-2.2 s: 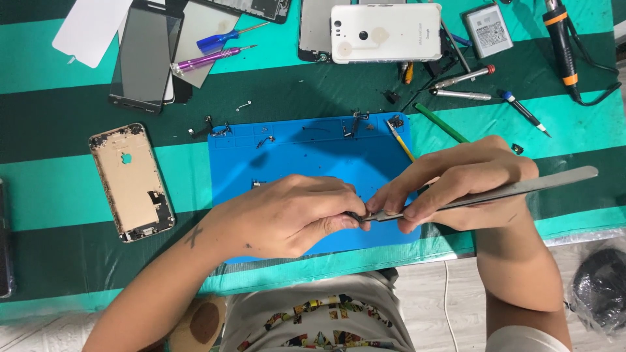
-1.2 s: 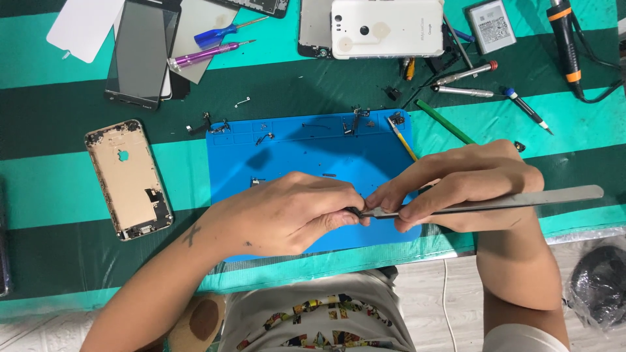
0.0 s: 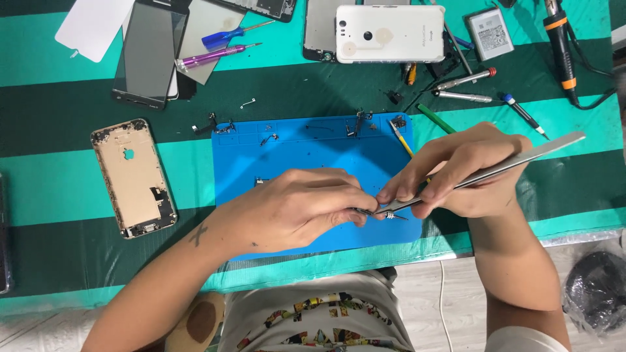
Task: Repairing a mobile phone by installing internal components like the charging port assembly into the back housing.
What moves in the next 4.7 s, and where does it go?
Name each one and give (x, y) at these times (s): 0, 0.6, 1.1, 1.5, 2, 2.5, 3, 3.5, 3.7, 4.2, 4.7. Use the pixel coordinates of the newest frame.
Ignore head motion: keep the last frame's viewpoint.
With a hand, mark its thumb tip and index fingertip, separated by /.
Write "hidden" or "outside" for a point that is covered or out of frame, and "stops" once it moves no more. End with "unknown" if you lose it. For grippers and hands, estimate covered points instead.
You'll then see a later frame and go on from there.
long metal tweezers: (479, 176) (481, 172) (486, 160) (485, 150) (490, 144) (488, 199) (473, 224) (471, 225) stops
small black phone speaker module: (361, 211) (364, 211) (360, 203) (354, 196) (355, 192) (354, 193) (346, 191) (347, 191) (346, 189) (347, 187) (347, 184)
left hand: (359, 221)/(376, 212) (364, 224)/(380, 209) (360, 210)/(389, 191) (353, 203)/(387, 181) (349, 196)/(384, 174) (356, 202)/(380, 172) (353, 201)/(374, 175) (358, 204)/(373, 175) (357, 201)/(372, 172) (357, 199)/(373, 169) (358, 196)/(373, 166)
right hand: (423, 210)/(424, 198) (424, 209)/(431, 192) (427, 202)/(443, 172) (434, 185)/(448, 149) (439, 182)/(458, 146) (418, 213)/(440, 196) (402, 229)/(423, 214) (413, 231)/(421, 214) (404, 227)/(416, 213) (443, 230)/(425, 208) (401, 215)/(408, 204)

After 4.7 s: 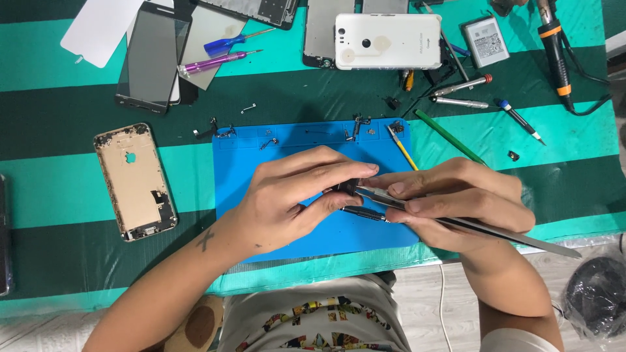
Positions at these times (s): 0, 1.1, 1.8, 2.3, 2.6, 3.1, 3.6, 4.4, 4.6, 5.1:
long metal tweezers: (467, 224) (469, 224) (466, 219) (464, 217) (463, 213) (480, 197) (470, 215) (461, 214) (470, 198) (460, 212)
small black phone speaker module: (345, 187) (345, 190) (344, 185) (344, 182) (344, 180) (341, 182) (341, 185) (343, 178) stops
left hand: (356, 199)/(371, 169) (353, 202)/(369, 174) (353, 196)/(369, 167) (350, 192)/(367, 165) (351, 191)/(366, 164) (348, 194)/(369, 169) (352, 199)/(367, 176) (349, 187)/(366, 159) stops
right hand: (399, 219)/(406, 207) (410, 226)/(420, 213) (399, 213)/(396, 208) (401, 216)/(401, 201) (387, 206)/(399, 200) (402, 202)/(425, 188) (394, 218)/(415, 201) (381, 200)/(399, 196) (393, 193)/(412, 188) (380, 209)/(401, 197)

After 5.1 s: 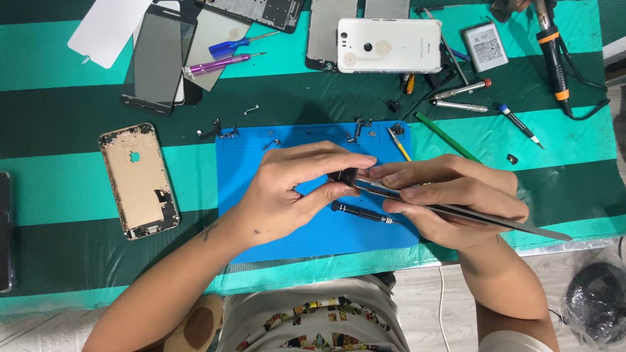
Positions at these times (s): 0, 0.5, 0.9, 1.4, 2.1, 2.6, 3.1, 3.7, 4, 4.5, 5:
long metal tweezers: (462, 212) (451, 214) (445, 218) (431, 225) (420, 226) (450, 217) (460, 187) (421, 182) (426, 179) (478, 123) (494, 195)
small black phone speaker module: (342, 176) (342, 173) (342, 173) (343, 171) (347, 170) (343, 171) (336, 169) (352, 169) (356, 161) (337, 153) (322, 146)
left hand: (356, 189)/(371, 159) (352, 185)/(367, 157) (352, 184)/(367, 156) (350, 180)/(366, 153) (352, 180)/(365, 151) (357, 184)/(369, 154) (351, 187)/(366, 165) (354, 193)/(365, 159) (310, 129)/(335, 120) (338, 160)/(340, 149) (332, 154)/(335, 141)
right hand: (383, 208)/(404, 197) (377, 203)/(399, 197) (377, 204)/(398, 197) (379, 207)/(390, 197) (381, 197)/(390, 194) (405, 196)/(425, 182) (428, 164)/(413, 161) (367, 169)/(367, 168) (370, 157)/(371, 159) (476, 135)/(465, 112) (492, 198)/(489, 189)

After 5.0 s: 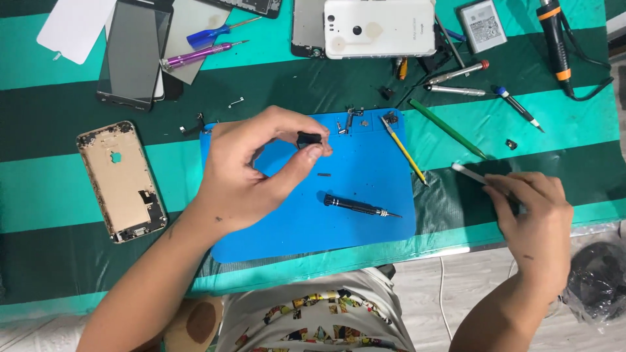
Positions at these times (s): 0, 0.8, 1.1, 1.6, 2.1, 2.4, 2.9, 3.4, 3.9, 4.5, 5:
small black phone speaker module: (309, 141) (310, 174) (304, 175) (291, 179) hidden hidden hidden hidden hidden hidden hidden
tiny black mesh strip: (324, 174) (324, 175) (334, 173) (333, 193) (329, 213) (327, 218) (333, 222) (329, 215) (333, 216) (338, 216) (342, 217)
left hand: (320, 149)/(323, 135) (305, 182)/(310, 172) (321, 175)/(330, 162) (337, 194)/(345, 184) (335, 206)/(343, 200) (340, 218)/(341, 205) (340, 223)/(345, 209) (337, 214)/(341, 204) (342, 215)/(342, 208) (342, 209)/(344, 204) (344, 214)/(347, 205)
right hand: (491, 186)/(489, 177) (342, 179)/(341, 173) (343, 177)/(345, 173) (353, 188)/(360, 191) (357, 207)/(361, 206) (357, 212)/(362, 209) (360, 218)/(366, 219) (361, 221)/(362, 212) (371, 204)/(365, 212) (364, 212)/(364, 212) (372, 211)/(372, 209)

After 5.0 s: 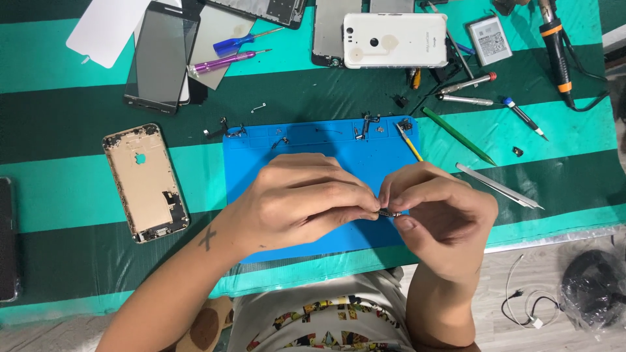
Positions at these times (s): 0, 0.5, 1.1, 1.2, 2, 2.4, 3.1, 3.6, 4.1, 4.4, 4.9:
small black phone speaker module: hidden hidden hidden hidden hidden hidden (325, 180) (345, 181) (355, 188) (356, 189) (361, 202)
tiny black mesh strip: (384, 211) (387, 218) (386, 219) (387, 217) (402, 213) (379, 199) (425, 165) (386, 187) (375, 197) (375, 196) (378, 203)
left hand: (372, 213)/(376, 204) (372, 217)/(375, 210) (374, 215)/(377, 211) (373, 213)/(376, 210) (366, 202)/(369, 198) (369, 205)/(371, 196) (318, 187)/(321, 177) (358, 192)/(352, 190) (366, 199)/(365, 193) (366, 199)/(366, 194) (371, 212)/(366, 201)
right hand: (396, 211)/(395, 209) (393, 217)/(449, 216) (391, 220)/(437, 215) (393, 221)/(443, 212) (406, 208)/(440, 184) (392, 197)/(388, 197) (429, 167)/(436, 168) (389, 188)/(395, 198) (382, 201)/(389, 209) (383, 197)/(385, 204) (383, 206)/(385, 205)

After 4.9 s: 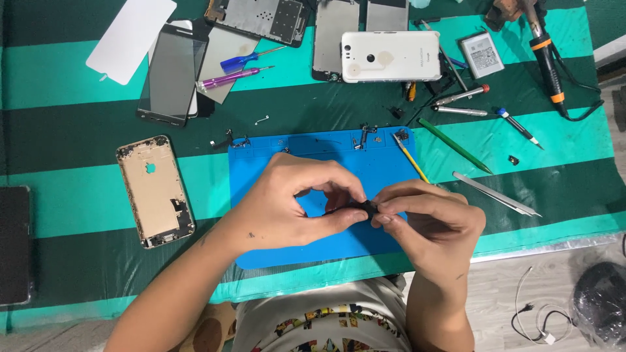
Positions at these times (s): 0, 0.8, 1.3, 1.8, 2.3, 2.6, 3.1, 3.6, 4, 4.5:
small black phone speaker module: (357, 207) (357, 212) (351, 206) (350, 209) (356, 212) (372, 221) (370, 224) (372, 223) (358, 218) (348, 213)
left hand: (366, 217)/(361, 206) (363, 224)/(364, 208) (364, 217)/(370, 206) (365, 222)/(370, 211) (366, 223)/(371, 211) (363, 227)/(366, 223) (365, 229)/(369, 223) (365, 231)/(369, 227) (369, 233)/(369, 214) (369, 228)/(367, 215)
right hand: (379, 212)/(381, 211) (378, 218)/(381, 218) (374, 220)/(383, 218) (379, 222)/(382, 217) (377, 221)/(383, 219) (377, 227)/(401, 232) (378, 233)/(408, 234) (381, 226)/(386, 226) stops

